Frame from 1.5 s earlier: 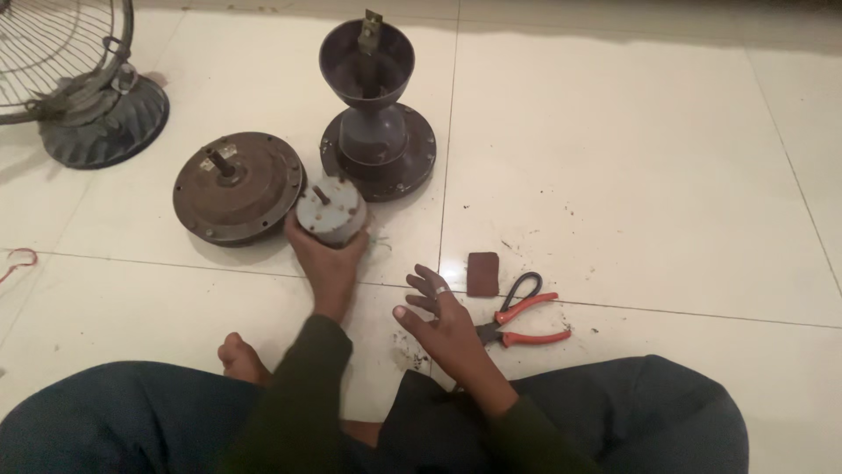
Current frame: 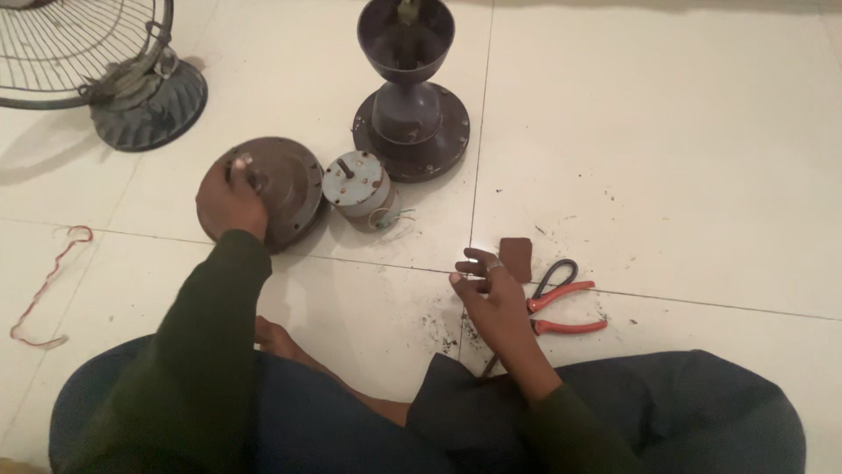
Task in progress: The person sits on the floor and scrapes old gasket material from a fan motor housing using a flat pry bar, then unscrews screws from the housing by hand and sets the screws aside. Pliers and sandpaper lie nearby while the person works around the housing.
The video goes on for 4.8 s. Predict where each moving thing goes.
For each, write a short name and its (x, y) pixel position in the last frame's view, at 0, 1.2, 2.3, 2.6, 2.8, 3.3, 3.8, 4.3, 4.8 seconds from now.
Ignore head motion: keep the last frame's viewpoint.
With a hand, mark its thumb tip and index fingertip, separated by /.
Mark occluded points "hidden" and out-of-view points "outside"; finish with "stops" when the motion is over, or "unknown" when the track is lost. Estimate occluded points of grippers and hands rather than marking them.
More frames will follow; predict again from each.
round brown fan motor housing: (264, 194) (333, 283) (450, 299) (450, 299) (450, 299) (442, 291) (443, 291) (443, 299) (442, 303)
small grey cylindrical motor: (360, 191) (360, 191) (360, 191) (363, 187) (336, 179) (285, 174) stops
black loop-handled flat pry bar: (534, 298) (532, 317) (612, 296) stops
red-handled pliers: (549, 313) (546, 320) (612, 293) stops
reddish-brown sandpaper piece: (516, 259) (528, 253) (576, 235) stops
left hand: (241, 157)/(235, 157) (332, 262)/(309, 282) (416, 208)/(432, 203) (416, 204)/(419, 198) (391, 196)/(381, 188) (378, 248)/(377, 234) (377, 268)/(376, 261) (386, 260)/(397, 237) (406, 244)/(405, 242)
right hand: (455, 276)/(467, 252) (502, 322)/(524, 285) (531, 275)/(540, 238) (540, 264)/(551, 238) (525, 282)/(526, 263) (501, 285)/(517, 255) (524, 297)/(528, 268) (529, 305)/(532, 295) (512, 299)/(520, 268)

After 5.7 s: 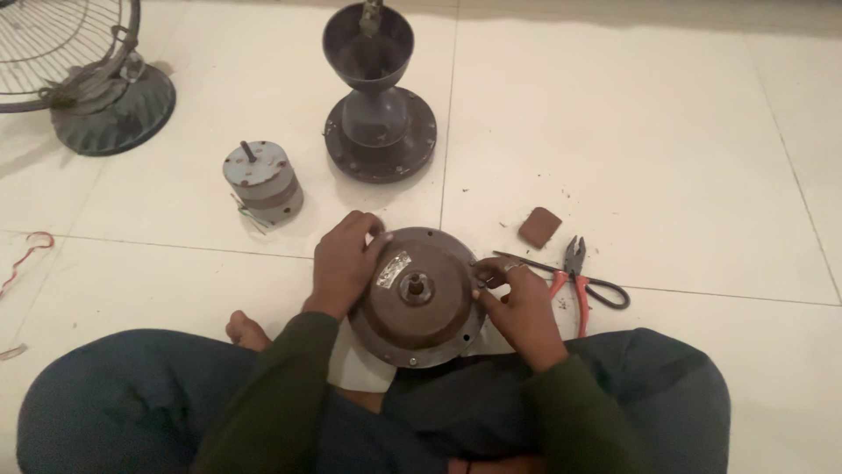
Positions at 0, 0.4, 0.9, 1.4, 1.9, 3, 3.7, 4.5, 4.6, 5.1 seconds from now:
round brown fan motor housing: (416, 296) (416, 295) (418, 285) (422, 274) (431, 268) (444, 249) (437, 252) stops
black loop-handled flat pry bar: (566, 274) (566, 274) (566, 274) (563, 267) (567, 268) (587, 212) (461, 280) (413, 256) (413, 260) (412, 264)
left hand: (389, 235)/(382, 233) (377, 243)/(383, 236) (374, 243)/(366, 237) (366, 240)/(361, 238) (382, 284)/(365, 276) (399, 317)/(392, 262) (405, 304)/(429, 280) (399, 294)/(412, 287) stops
right hand: (476, 291)/(478, 266) (474, 286)/(478, 261) (474, 254)/(488, 241) (600, 269)/(611, 232) (602, 310)/(611, 290) (641, 231)/(650, 211) (501, 275)/(499, 253) (430, 240)/(456, 212) (428, 243)/(456, 216) (429, 236)/(461, 218)

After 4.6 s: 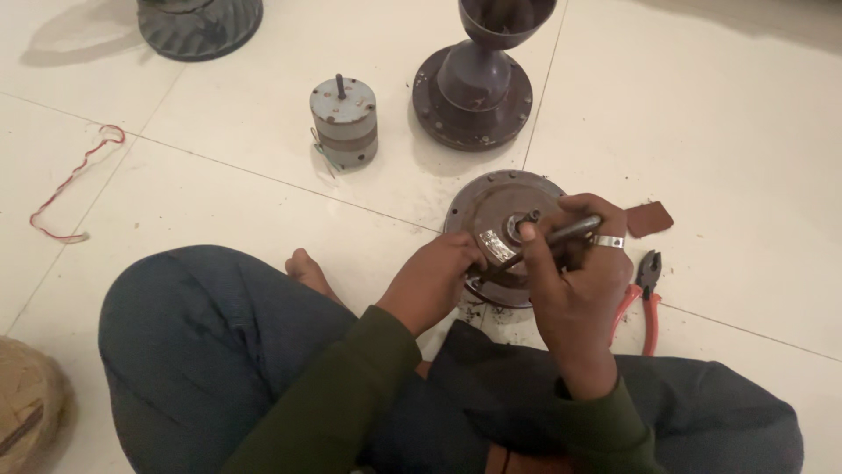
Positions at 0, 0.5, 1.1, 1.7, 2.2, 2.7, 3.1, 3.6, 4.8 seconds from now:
black loop-handled flat pry bar: (542, 246) (540, 250) (538, 255) (528, 250) (535, 267) (534, 263) (531, 255) (550, 249) (550, 257)
left hand: (464, 274)/(481, 269) (464, 272)/(480, 266) (471, 282)/(486, 267) (478, 290)/(494, 276) (477, 293)/(487, 281) (491, 296)/(494, 276) (486, 292)/(499, 274) (477, 289)/(490, 274) (483, 286)/(489, 271)
right hand: (528, 228)/(566, 206) (532, 221)/(573, 210) (531, 231)/(581, 227) (541, 226)/(535, 184) (540, 216)/(574, 201) (546, 232)/(558, 220) (556, 248)/(546, 236) (576, 234)/(571, 229) (566, 233)/(592, 210)

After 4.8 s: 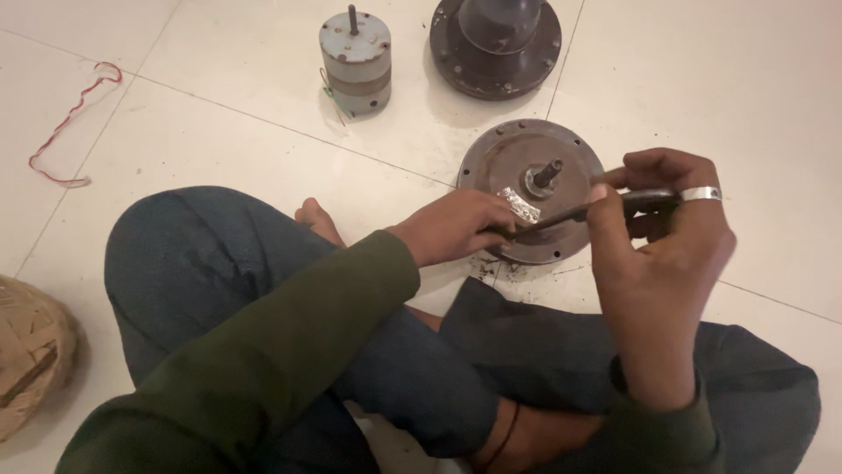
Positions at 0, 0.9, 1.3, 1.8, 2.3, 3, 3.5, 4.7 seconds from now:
black loop-handled flat pry bar: (587, 211) (606, 220) (598, 216) (595, 229) (582, 227) (591, 213) (600, 204) (625, 210)
right hand: (603, 187)/(633, 162) (667, 179)/(667, 165) (642, 191)/(641, 164) (627, 212)/(631, 188) (594, 214)/(601, 199) (620, 194)/(628, 192) (641, 183)/(644, 172) (687, 190)/(690, 186)

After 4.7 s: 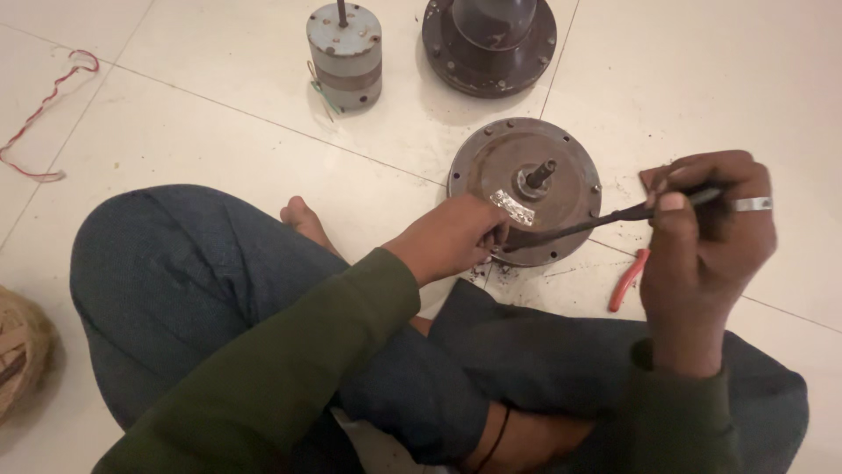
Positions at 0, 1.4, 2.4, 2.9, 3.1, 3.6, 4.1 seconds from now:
black loop-handled flat pry bar: (616, 216) (572, 225) (557, 223) (555, 223) (556, 215) (560, 215) (566, 203)
left hand: (485, 251)/(495, 238) (495, 252)/(503, 237) (508, 250)/(522, 233) (504, 251)/(519, 235) (501, 253)/(516, 234) stops
right hand: (678, 196)/(682, 192) (605, 213)/(607, 208) (576, 207)/(597, 171) (571, 204)/(597, 165) (576, 205)/(598, 163) (573, 208)/(589, 162) (580, 216)/(578, 169)

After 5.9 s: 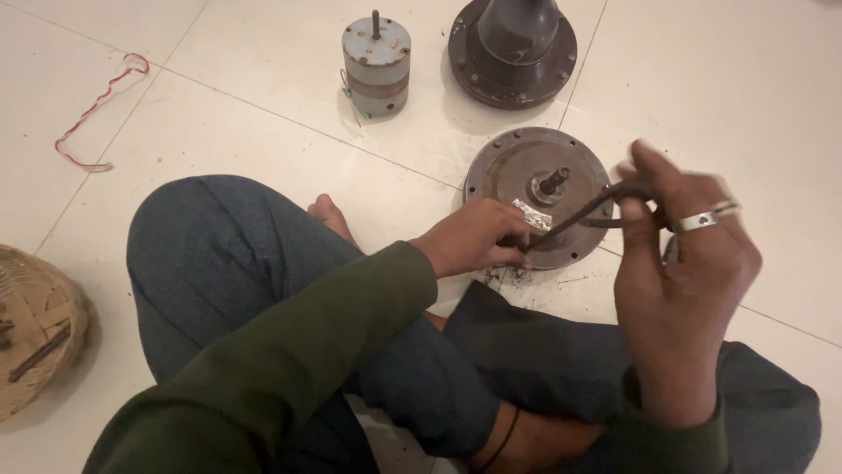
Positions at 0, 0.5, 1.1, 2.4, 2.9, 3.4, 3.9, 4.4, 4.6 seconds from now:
black loop-handled flat pry bar: (592, 207) (589, 221) (591, 230) (592, 227) (587, 229) (580, 230) (576, 231) (575, 229) (579, 221)
left hand: (526, 263)/(522, 248) (519, 267)/(523, 248) (526, 262)/(523, 234) (503, 259)/(506, 245) (502, 252)/(511, 239) (505, 254)/(520, 236) (505, 257)/(519, 241) (509, 258)/(520, 242) (519, 262)/(534, 245)
right hand: (627, 196)/(636, 150) (588, 218)/(616, 207) (639, 219)/(628, 174) (620, 210)/(648, 170) (634, 225)/(639, 180) (623, 230)/(622, 189) (619, 236)/(614, 192) (621, 236)/(615, 201) (625, 229)/(614, 196)

